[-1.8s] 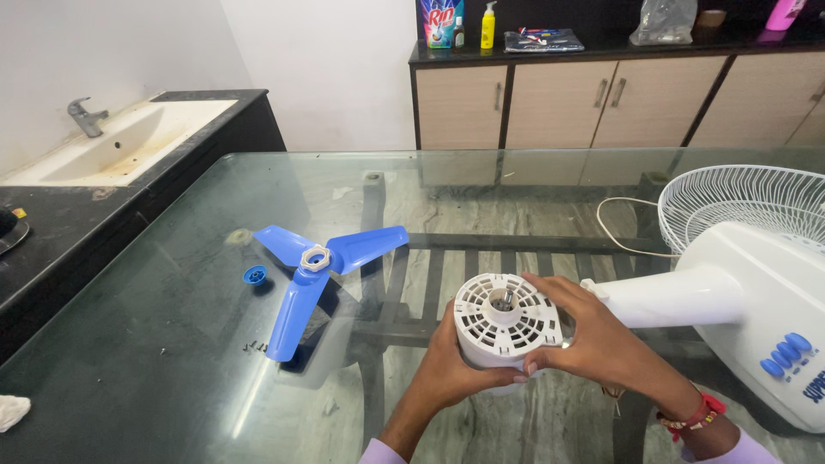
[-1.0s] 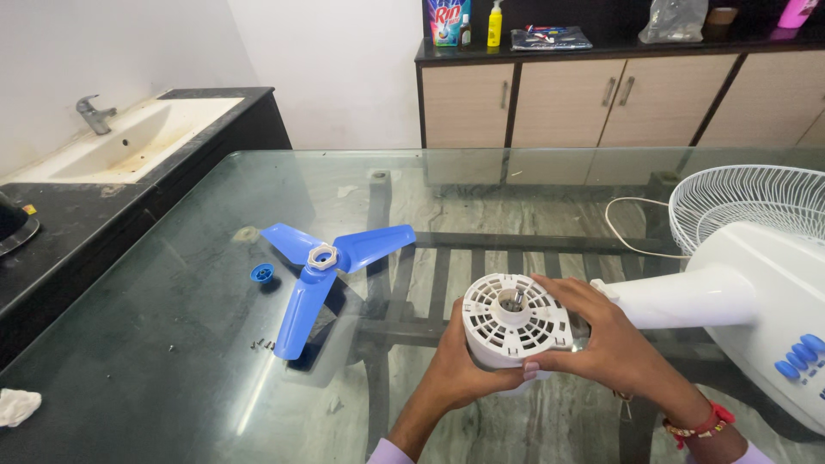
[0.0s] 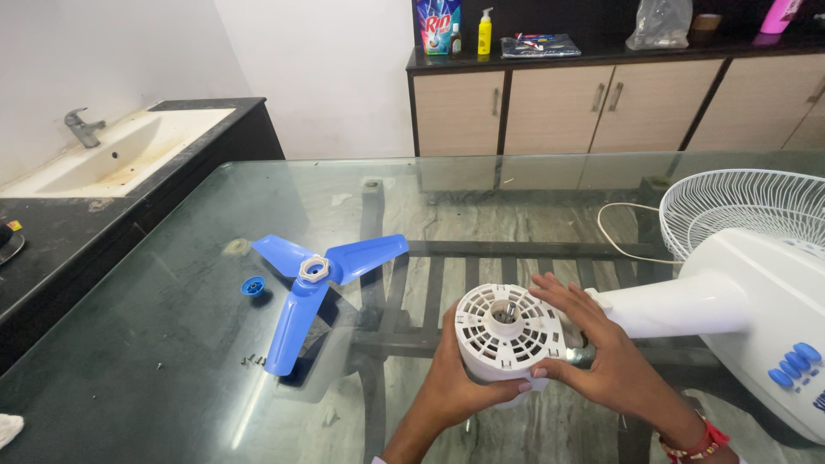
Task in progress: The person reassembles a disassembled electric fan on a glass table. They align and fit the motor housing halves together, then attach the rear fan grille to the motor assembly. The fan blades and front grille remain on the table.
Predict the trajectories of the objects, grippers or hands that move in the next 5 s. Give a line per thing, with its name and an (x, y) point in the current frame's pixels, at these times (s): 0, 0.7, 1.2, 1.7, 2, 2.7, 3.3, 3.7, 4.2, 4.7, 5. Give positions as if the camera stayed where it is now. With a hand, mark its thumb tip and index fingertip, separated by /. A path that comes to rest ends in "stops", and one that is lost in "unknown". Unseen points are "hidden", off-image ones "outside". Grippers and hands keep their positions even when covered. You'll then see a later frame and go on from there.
left hand: (523, 384)/(472, 297) (552, 376)/(466, 309) (562, 365)/(450, 317) (566, 376)/(450, 313) (551, 374)/(448, 309) (549, 375)/(452, 311) (547, 368)/(449, 312) (558, 376)/(458, 312) (548, 389)/(448, 290) (537, 382)/(460, 295) (540, 384)/(460, 297)
right hand: (534, 374)/(531, 293) (535, 372)/(527, 321) (528, 374)/(525, 317) (503, 382)/(513, 292) (518, 378)/(515, 293) (526, 379)/(513, 301) (525, 378)/(508, 296) (510, 375)/(513, 286) (511, 380)/(517, 290) (528, 386)/(514, 293) (533, 389)/(510, 293)

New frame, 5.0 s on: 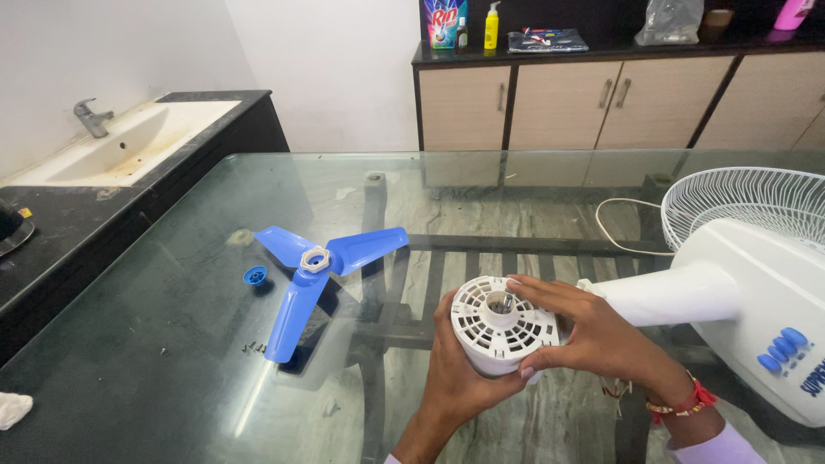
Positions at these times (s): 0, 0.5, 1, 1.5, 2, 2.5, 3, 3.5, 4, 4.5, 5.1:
left hand: (533, 370)/(456, 285) (495, 352)/(472, 286) (489, 350)/(486, 286) (496, 359)/(487, 292) (499, 358)/(487, 288) (446, 304)/(465, 278) (457, 319)/(475, 284) (482, 282)/(495, 291) (483, 289)/(492, 302) (487, 289)/(498, 302) (484, 289)/(499, 298)

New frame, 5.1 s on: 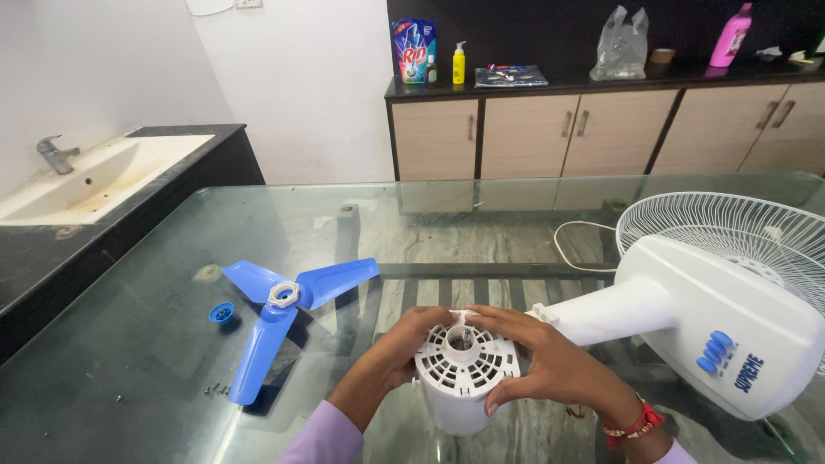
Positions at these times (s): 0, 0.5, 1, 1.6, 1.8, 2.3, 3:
white round vented motor cover: (464, 354) (466, 355) (467, 355) (464, 348) (462, 356) (457, 362) (499, 376)
white table fan body with motor housing: (627, 309) (629, 308) (629, 310) (633, 310) (623, 310) (563, 285) (482, 274)
left hand: (452, 315)/(468, 324) (454, 311)/(466, 327) (458, 309)/(470, 325) (436, 297)/(468, 319) (418, 312)/(454, 328) (404, 344)/(441, 338) (494, 409)/(455, 353)
right hand: (492, 416)/(467, 319) (488, 413)/(471, 316) (480, 409)/(471, 313) (480, 410)/(471, 315) (490, 413)/(465, 320) (496, 394)/(464, 329) (546, 371)/(507, 331)

